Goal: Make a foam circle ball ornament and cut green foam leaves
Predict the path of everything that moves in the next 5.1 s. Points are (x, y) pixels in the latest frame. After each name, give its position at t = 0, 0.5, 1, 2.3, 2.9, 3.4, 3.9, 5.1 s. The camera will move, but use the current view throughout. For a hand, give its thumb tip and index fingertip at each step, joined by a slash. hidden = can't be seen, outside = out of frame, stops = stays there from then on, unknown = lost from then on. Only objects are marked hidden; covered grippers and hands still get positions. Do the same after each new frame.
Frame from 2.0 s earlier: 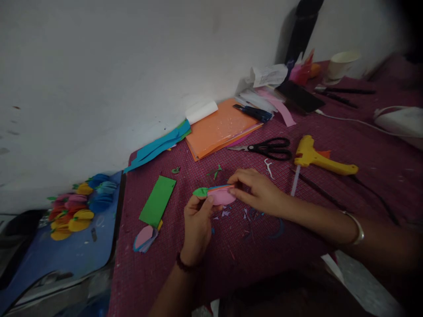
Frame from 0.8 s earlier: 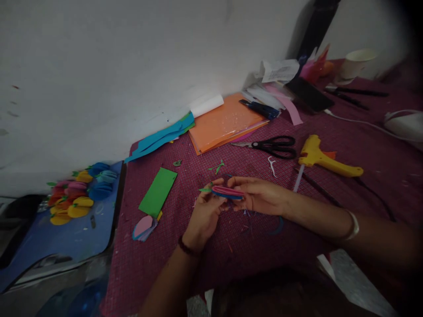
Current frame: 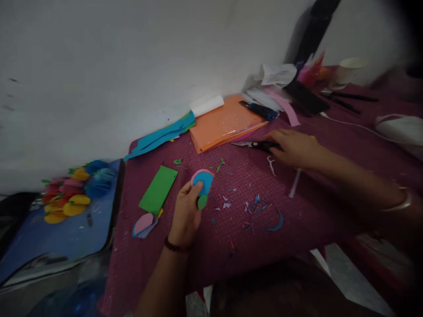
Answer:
pink and blue foam ornament with green leaf: (203, 185) (204, 186) (203, 193) (218, 199) (222, 204) (223, 204) (220, 203) (227, 205)
black-handled scissors: (264, 145) (257, 134) (256, 192) (252, 206) (255, 210) (254, 209) (263, 204) (262, 209)
left hand: (204, 183)/(205, 181) (207, 186)/(207, 180) (203, 191)/(204, 187) (219, 197)/(220, 189) (226, 199)/(227, 196) (226, 198)/(227, 194) (225, 198)/(224, 195) (222, 199)/(219, 198)
right hand: (268, 151)/(263, 146) (267, 138)/(263, 128) (272, 211)/(247, 180) (258, 222)/(241, 197) (261, 229)/(243, 199) (260, 228)/(244, 202) (274, 226)/(252, 198) (268, 224)/(249, 199)

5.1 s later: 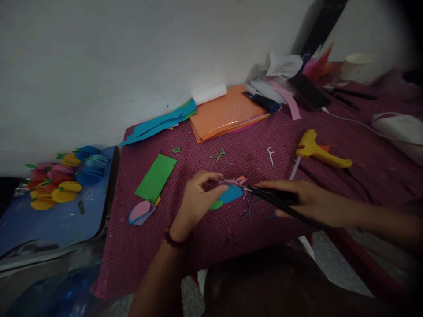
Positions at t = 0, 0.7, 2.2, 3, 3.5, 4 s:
pink and blue foam ornament with green leaf: (229, 191) (193, 174) (200, 174) (217, 183) (217, 181) (222, 183)
black-handled scissors: (266, 195) (237, 195) (243, 190) (246, 192) (246, 191) (251, 192)
left hand: (225, 185)/(222, 184) (195, 176)/(196, 179) (201, 171)/(198, 173) (225, 183)/(216, 181) (221, 178)/(217, 180) (226, 182)/(220, 182)
right hand: (270, 210)/(251, 186) (232, 211)/(221, 183) (247, 210)/(231, 190) (247, 214)/(235, 182) (251, 213)/(239, 182) (255, 216)/(243, 182)

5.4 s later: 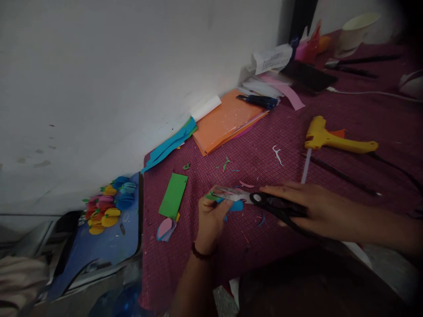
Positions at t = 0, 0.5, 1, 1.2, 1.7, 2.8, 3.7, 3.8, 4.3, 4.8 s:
black-handled scissors: (264, 201) (266, 199) (268, 192) (265, 199) (266, 200) (265, 201) (279, 199) stops
left hand: (232, 199)/(230, 197) (234, 197)/(233, 197) (227, 194)/(222, 191) (226, 194)/(221, 190) (230, 195)/(223, 190) (231, 197)/(225, 196) (234, 200)/(236, 196) (234, 199)/(236, 196) (241, 202)/(245, 200) (243, 202)/(246, 201)
right hand: (282, 213)/(256, 190) (283, 209)/(259, 190) (279, 211)/(261, 185) (277, 217)/(256, 189) (279, 211)/(256, 189) (278, 212)/(257, 192) (299, 210)/(271, 189) (300, 209)/(272, 188) stops

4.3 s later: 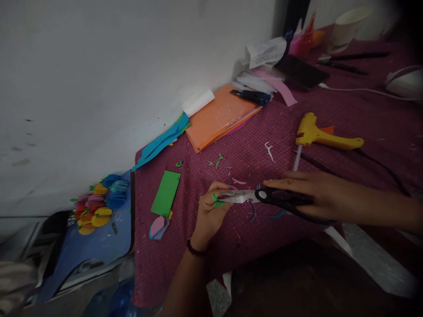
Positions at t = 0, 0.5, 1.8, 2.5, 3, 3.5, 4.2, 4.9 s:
pink and blue foam ornament with green leaf: (222, 197) (223, 196) (210, 187) (208, 191) (216, 197) (213, 192) (214, 182) (220, 188)
black-handled scissors: (270, 195) (269, 195) hidden (245, 122) stops
left hand: (232, 200)/(236, 198) (234, 199)/(237, 198) (200, 180)/(210, 178) (196, 179)/(212, 181) (201, 179)/(221, 189) (201, 176)/(223, 179) (222, 185)/(220, 186) (217, 195)/(216, 188)

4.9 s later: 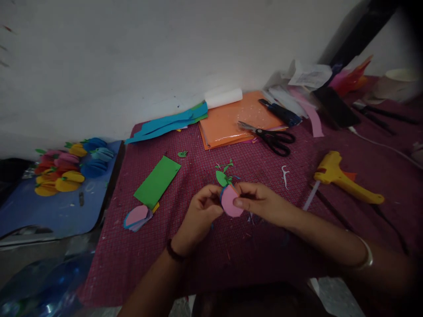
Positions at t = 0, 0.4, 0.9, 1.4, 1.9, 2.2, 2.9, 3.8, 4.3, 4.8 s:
pink and blue foam ornament with green leaf: (231, 199) (231, 202) (224, 198) (227, 200) (233, 190) (234, 193) (231, 193) (230, 193) (230, 196) (229, 192)
left hand: (227, 206)/(225, 197) (232, 211)/(232, 192) (225, 197)/(225, 189) (224, 194)/(224, 188) (229, 200)/(228, 188) (228, 198)/(226, 193) (226, 197)/(223, 195) (225, 196)/(221, 196) (227, 198)/(223, 197) (224, 196)/(222, 190)
right hand: (231, 201)/(237, 206) (231, 195)/(233, 206) (231, 211)/(232, 201) (234, 196)/(236, 199) (239, 178)/(244, 182) (236, 185)/(240, 183) (235, 201)/(239, 195) (239, 191)/(236, 185) (233, 210)/(236, 194) (238, 193)/(236, 194)

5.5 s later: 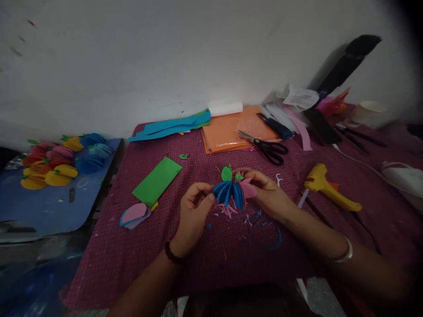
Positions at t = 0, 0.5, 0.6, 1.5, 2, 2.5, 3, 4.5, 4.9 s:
pink and blue foam ornament with green leaf: (232, 191) (232, 198) (230, 197) (218, 184) (224, 185) (222, 187) (223, 187) (215, 186) (215, 187)
left hand: (214, 195)/(212, 192) (220, 194)/(216, 184) (216, 189)/(217, 189) (208, 191)/(210, 193) (220, 195)/(220, 193) (216, 188)/(216, 193) (217, 189)/(217, 193) (214, 187)/(210, 182) (212, 186)/(206, 188)
right hand: (241, 186)/(240, 184) (241, 198)/(236, 199) (241, 197)/(234, 198) (236, 196)/(231, 188) (230, 186)/(228, 179) (227, 180)/(225, 178) (228, 181)/(226, 178) (229, 191)/(219, 180) (231, 189)/(225, 183)

